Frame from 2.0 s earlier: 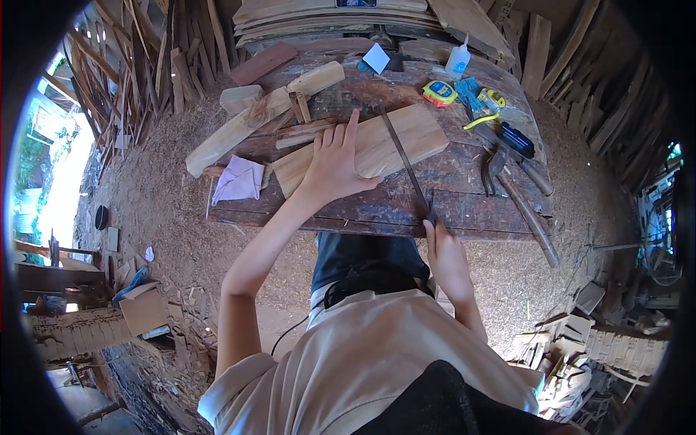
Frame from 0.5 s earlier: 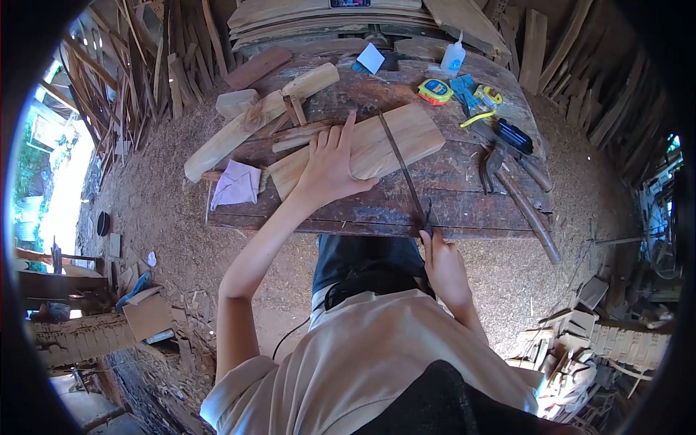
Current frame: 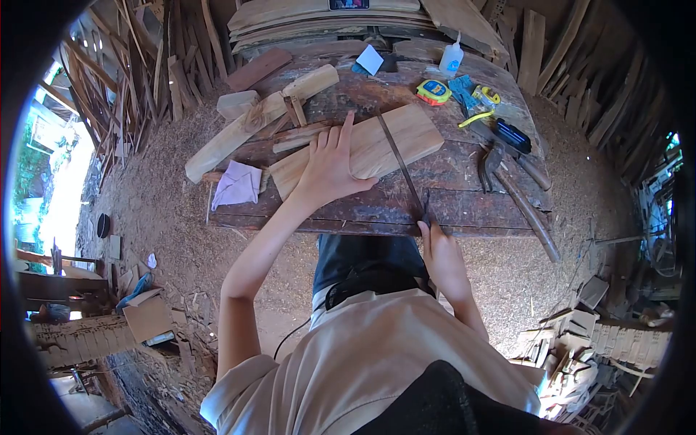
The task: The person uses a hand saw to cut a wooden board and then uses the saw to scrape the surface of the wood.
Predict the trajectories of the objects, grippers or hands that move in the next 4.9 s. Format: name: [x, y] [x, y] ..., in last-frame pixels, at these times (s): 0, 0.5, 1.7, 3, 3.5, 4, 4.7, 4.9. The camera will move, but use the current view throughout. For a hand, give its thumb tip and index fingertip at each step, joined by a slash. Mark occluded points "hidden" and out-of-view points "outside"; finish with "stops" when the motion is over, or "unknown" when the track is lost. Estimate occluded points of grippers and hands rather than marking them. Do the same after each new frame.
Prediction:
narrow hand saw with black handle: [410, 181] [409, 181] [416, 191] [406, 178] [410, 187] [413, 189] [407, 179] [416, 197]
right hand: [421, 226]/[427, 232] [421, 228]/[427, 234] [431, 235]/[436, 239] [419, 222]/[426, 230] [423, 232]/[430, 239] [425, 234]/[430, 239] [421, 222]/[428, 229] [428, 241]/[434, 246]

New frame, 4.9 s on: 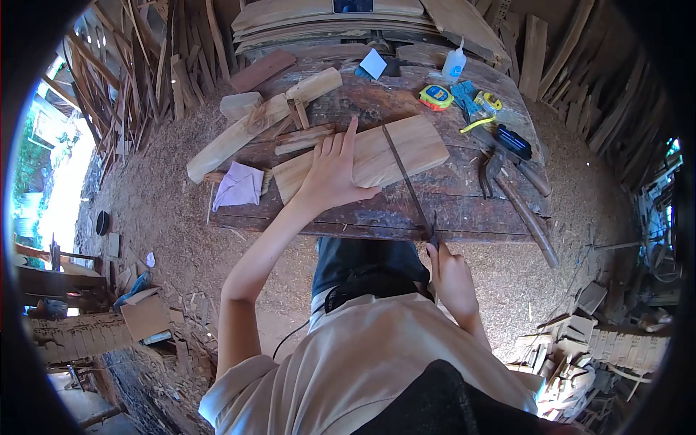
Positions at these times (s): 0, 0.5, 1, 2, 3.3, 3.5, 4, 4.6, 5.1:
narrow hand saw with black handle: [418, 202] [419, 202] [418, 203] [414, 195] [417, 198] [408, 181] [407, 179] [408, 185] [409, 191]
right hand: [429, 245]/[434, 251] [429, 248]/[435, 254] [431, 248]/[437, 256] [425, 239]/[432, 247] [428, 243]/[435, 250] [419, 224]/[426, 231] [418, 223]/[424, 233] [417, 229]/[423, 238] [415, 235]/[423, 244]

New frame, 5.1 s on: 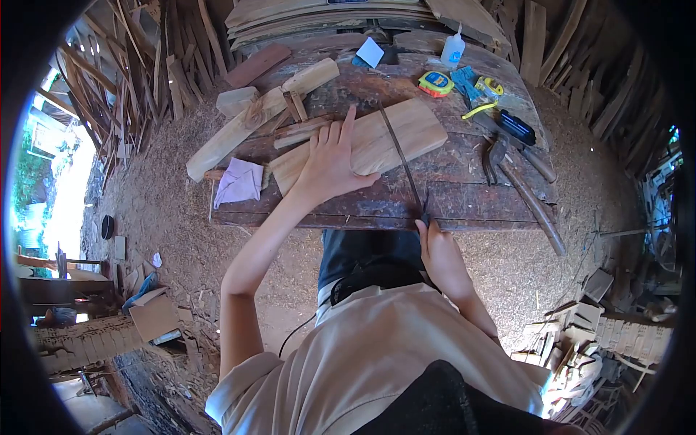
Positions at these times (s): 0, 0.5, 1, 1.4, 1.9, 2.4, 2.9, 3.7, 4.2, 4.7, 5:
narrow hand saw with black handle: [411, 179] [411, 177] [410, 176] [416, 189] [419, 190] [420, 192] [421, 192] [422, 191] [413, 180] [411, 177] [414, 185]
right hand: [419, 225]/[427, 233] [420, 221]/[428, 230] [421, 221]/[428, 227] [428, 236]/[434, 245] [433, 239]/[438, 248] [432, 240]/[439, 250] [435, 237]/[440, 246] [435, 237]/[441, 248] [427, 223]/[433, 229] [423, 222]/[428, 224] [424, 231]/[428, 239]

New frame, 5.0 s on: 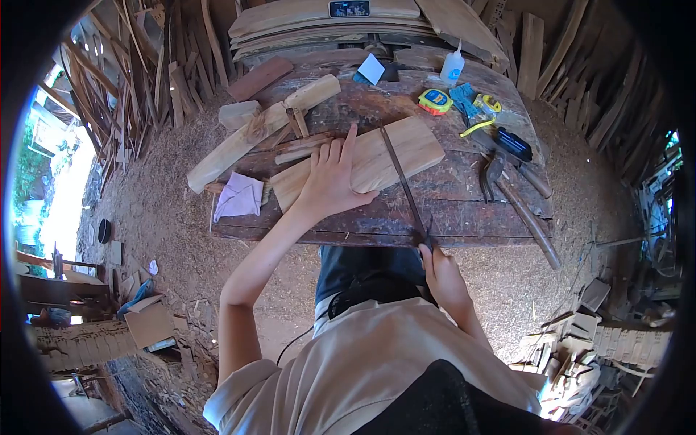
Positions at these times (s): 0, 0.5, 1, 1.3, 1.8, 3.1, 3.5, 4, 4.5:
right hand: [422, 248]/[425, 255] [421, 259]/[424, 264] [436, 272]/[444, 252] [428, 269]/[437, 253] [431, 263]/[437, 257] [433, 262]/[439, 253] [433, 264]/[439, 255] [433, 268]/[439, 259] [428, 256]/[434, 245]

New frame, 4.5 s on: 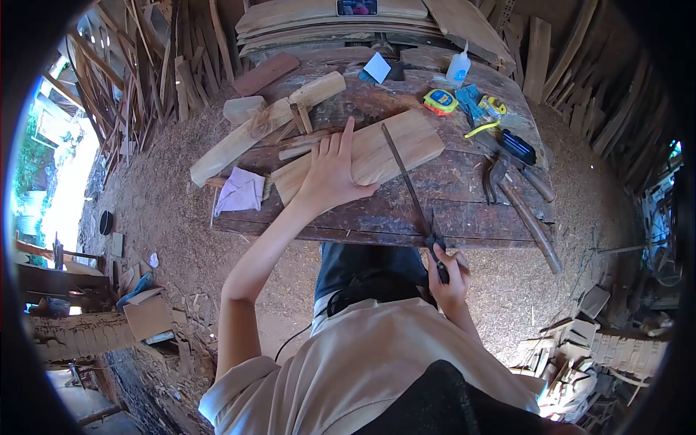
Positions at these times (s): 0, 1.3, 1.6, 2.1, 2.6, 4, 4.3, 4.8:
narrow hand saw with black handle: [415, 199] [420, 208] [406, 178] [407, 183] [413, 194] [409, 181] [421, 206] [413, 190]
right hand: [429, 256]/[435, 245] [435, 264]/[440, 252] [425, 231]/[428, 218] [424, 237]/[428, 226] [430, 252]/[435, 240] [428, 230]/[429, 217] [438, 264]/[443, 251] [431, 246]/[435, 236]

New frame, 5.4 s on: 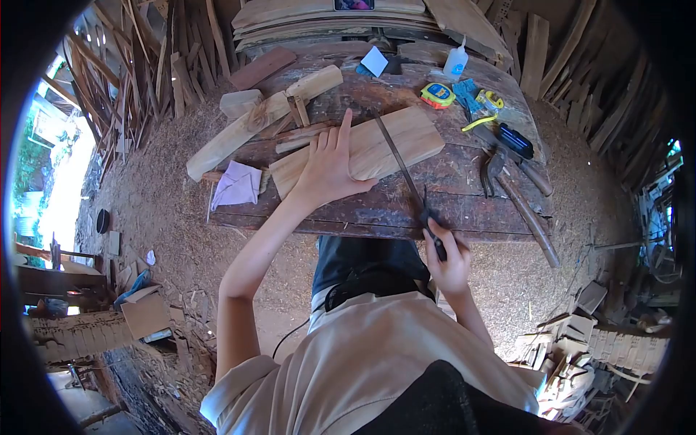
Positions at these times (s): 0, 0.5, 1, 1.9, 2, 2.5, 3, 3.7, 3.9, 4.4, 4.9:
narrow hand saw with black handle: [409, 179] [405, 170] [406, 176] [461, 193] [465, 193] [481, 194] [433, 197] [382, 207] [382, 207] [386, 210] [387, 211]
wide flat wooden board: [358, 152] [358, 152] [359, 153] [361, 156] [363, 156] [392, 153] [403, 152] [394, 154] stops
right hand: [426, 234]/[431, 220] [421, 221]/[425, 205] [420, 224]/[424, 208] [463, 258]/[475, 251] [467, 259]/[477, 252] [478, 262]/[487, 255] [444, 258]/[455, 250] [409, 264]/[412, 253] [406, 265]/[410, 253] [408, 270]/[412, 255] [410, 271]/[414, 258]

